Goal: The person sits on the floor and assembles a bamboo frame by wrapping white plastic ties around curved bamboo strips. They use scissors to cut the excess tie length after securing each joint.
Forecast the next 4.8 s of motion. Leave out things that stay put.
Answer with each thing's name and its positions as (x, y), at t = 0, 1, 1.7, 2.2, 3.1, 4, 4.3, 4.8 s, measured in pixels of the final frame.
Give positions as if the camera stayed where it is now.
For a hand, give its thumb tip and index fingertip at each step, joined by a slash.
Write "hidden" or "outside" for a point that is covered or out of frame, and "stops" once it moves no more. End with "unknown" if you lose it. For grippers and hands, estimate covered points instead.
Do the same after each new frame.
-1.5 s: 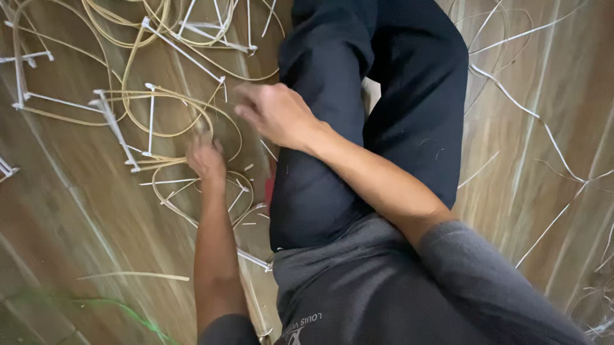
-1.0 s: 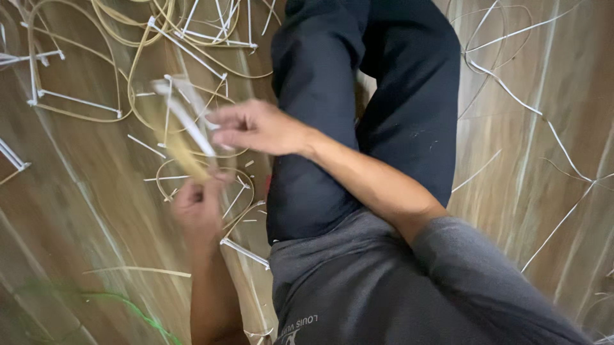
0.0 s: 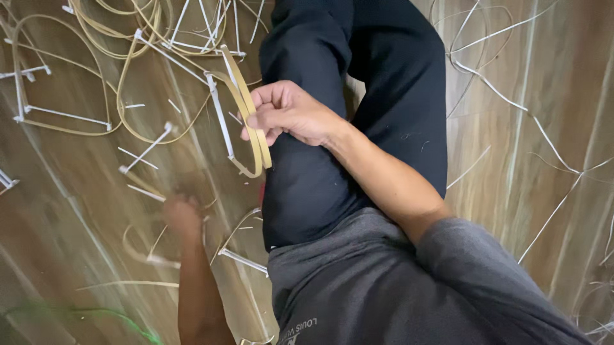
stacked pair of curved bamboo frames with white crossbars: (242, 117) (227, 124) (225, 117) (225, 115) (224, 111) (228, 108) (230, 106) (216, 92)
U-shaped bamboo frame with white crossbar: (171, 175) (152, 164) stops
twisted bamboo loop frame with white ties: (165, 240) (149, 252) stops
left hand: (192, 195)/(187, 191) (214, 135)/(222, 146) (202, 133)/(217, 141) (211, 126)/(222, 131) (217, 117)/(225, 122) (221, 111)/(230, 122) (221, 110)/(230, 121) (189, 117)/(195, 124)
right hand: (252, 121)/(245, 119) (240, 102)/(208, 88) (230, 87)/(208, 69) (230, 111)/(209, 96) (228, 107)/(213, 97) (235, 112)/(219, 101) (237, 111)/(221, 100) (276, 65)/(266, 34)

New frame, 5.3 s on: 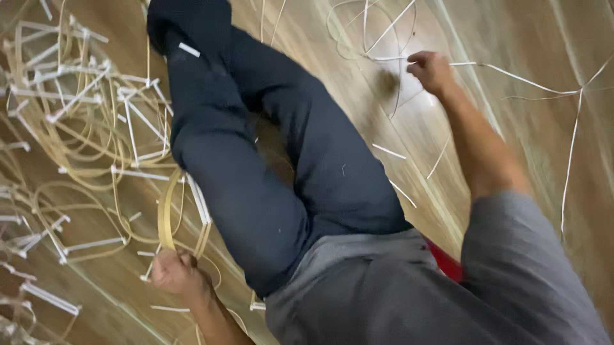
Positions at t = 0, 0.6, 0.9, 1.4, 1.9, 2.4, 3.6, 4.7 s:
stacked pair of curved bamboo frames with white crossbars: (180, 213) (179, 224) (186, 228) (150, 218) (166, 244) (155, 251) (223, 237) (238, 239)
long white plastic tie: hidden (290, 14) (276, 15) (244, 109) (167, 331) (153, 342) (320, 249) (360, 248)
left hand: (164, 249)/(179, 258) (172, 265)/(185, 269) (171, 265)/(183, 269) (146, 269)/(162, 271) (164, 327)/(178, 307) (109, 329)/(139, 316) (189, 313)/(206, 311) (196, 312)/(204, 312)
right hand: (398, 63)/(399, 54) (293, 23)/(306, 7) (287, 19)/(298, 9) outside outside/(213, 339) (301, 293)/(305, 283) (322, 292)/(305, 255) (265, 341)/(272, 338)

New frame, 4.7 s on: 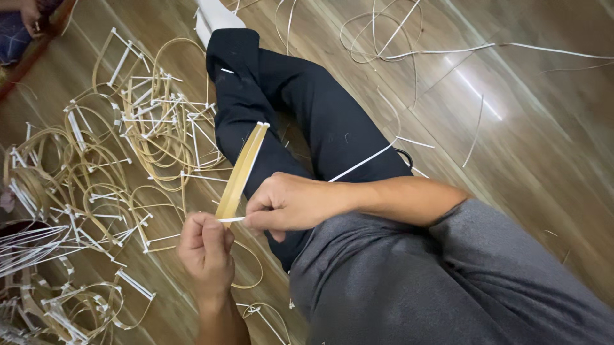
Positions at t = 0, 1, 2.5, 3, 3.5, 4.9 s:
stacked pair of curved bamboo frames with white crossbars: (242, 174) (217, 176) (287, 203) (227, 175) (271, 157) (207, 167)
long white plastic tie: (336, 178) (328, 175) (203, 217) (275, 158) (256, 150) (217, 200)
left hand: (212, 221)/(219, 227) (183, 214)/(189, 220) (221, 228)/(231, 227) (192, 211)/(197, 211) (227, 208)/(237, 222) (175, 196)/(183, 195)
right hand: (247, 224)/(259, 235) (215, 220)/(217, 221) (200, 210)/(190, 199) (247, 226)/(229, 187) (200, 211)/(204, 206) (236, 210)/(231, 209)

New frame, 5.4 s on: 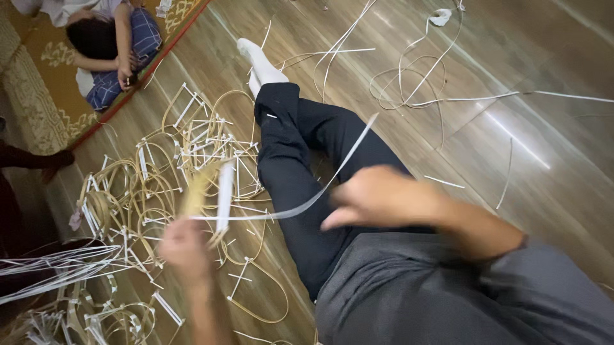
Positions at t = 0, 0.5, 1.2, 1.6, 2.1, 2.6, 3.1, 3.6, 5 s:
stacked pair of curved bamboo frames with white crossbars: (209, 199) (249, 190) (250, 194) (231, 191) (167, 195) (248, 203) (223, 192) (289, 208) (230, 195)
long white plastic tie: (312, 201) (356, 216) (347, 215) (336, 222) (217, 202) (223, 265) (274, 190) (326, 247) (250, 238)
left hand: (190, 225)/(195, 222) (217, 232)/(228, 238) (244, 244)/(253, 248) (281, 249)/(274, 248) (242, 230)/(236, 237) (222, 225)/(225, 237) (201, 224)/(206, 235) (251, 253)/(258, 255) (229, 238)/(234, 244)
right hand: (330, 221)/(352, 204) (270, 245)/(269, 254) (260, 234)/(266, 223) (249, 255)/(253, 239) (269, 246)/(267, 247) (266, 277)/(269, 267) (277, 255)/(262, 224) (248, 222)/(240, 222) (262, 247)/(261, 242)

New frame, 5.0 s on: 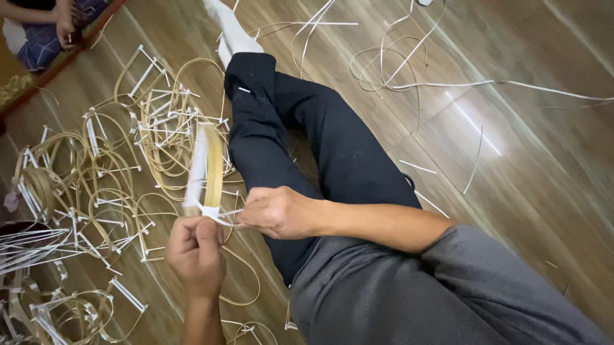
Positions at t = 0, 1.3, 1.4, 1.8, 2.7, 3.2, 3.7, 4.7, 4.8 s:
stacked pair of curved bamboo frames with white crossbars: (207, 172) (234, 179) (275, 190) (250, 184) (209, 183) (183, 178) (235, 189) (274, 181) (249, 210)
long white plastic tie: (230, 220) (277, 267) (232, 211) (193, 214) (196, 231) (258, 220) (300, 244) (198, 233) (159, 225)
left hand: (207, 221)/(212, 227) (207, 230)/(213, 235) (231, 238)/(240, 242) (221, 233)/(233, 232) (171, 218)/(176, 229) (144, 202)/(147, 217) (209, 236)/(211, 242) (227, 231)/(237, 230) (209, 226)/(220, 222)
right hand: (244, 230)/(243, 225) (245, 213)/(250, 223) (225, 205)/(224, 209) (225, 213)/(217, 202) (251, 238)/(241, 237) (291, 260)/(284, 242) (234, 220)/(228, 224) (218, 242)/(209, 232) (234, 240)/(228, 234)

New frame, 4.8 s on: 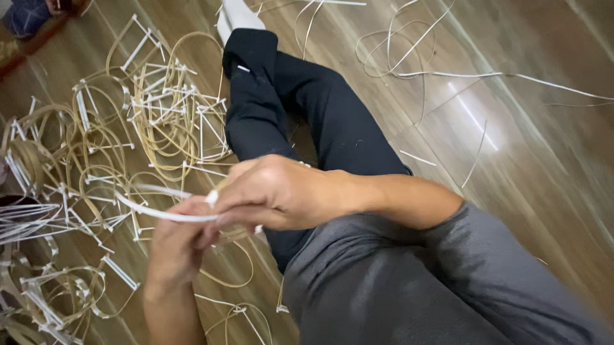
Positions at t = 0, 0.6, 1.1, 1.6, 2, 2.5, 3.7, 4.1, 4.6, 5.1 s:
stacked pair of curved bamboo frames with white crossbars: (248, 196) (251, 188) (254, 191) (255, 190) (274, 203) (250, 198) (276, 198) (275, 189) (276, 195) (273, 195)
long white plastic tie: (153, 211) (189, 206) (298, 179) (271, 211) (247, 208) (159, 221) (264, 178) (250, 199) (250, 205) (246, 126)
left hand: (206, 212)/(218, 208) (206, 208)/(216, 201) (229, 208)/(221, 193) (231, 199)/(223, 191) (253, 206)/(243, 196) (240, 201)/(225, 190) (235, 210)/(244, 220) (236, 208)/(247, 217) (236, 212)/(246, 221) (243, 222)/(235, 211)
right hand: (234, 228)/(227, 222) (253, 212)/(242, 209) (262, 220)/(248, 215) (289, 248)/(271, 233) (232, 195)/(231, 191) (236, 223)/(212, 153) (256, 255)/(245, 257) (253, 256)/(244, 261) (258, 259)/(252, 268) (256, 231)/(254, 229)

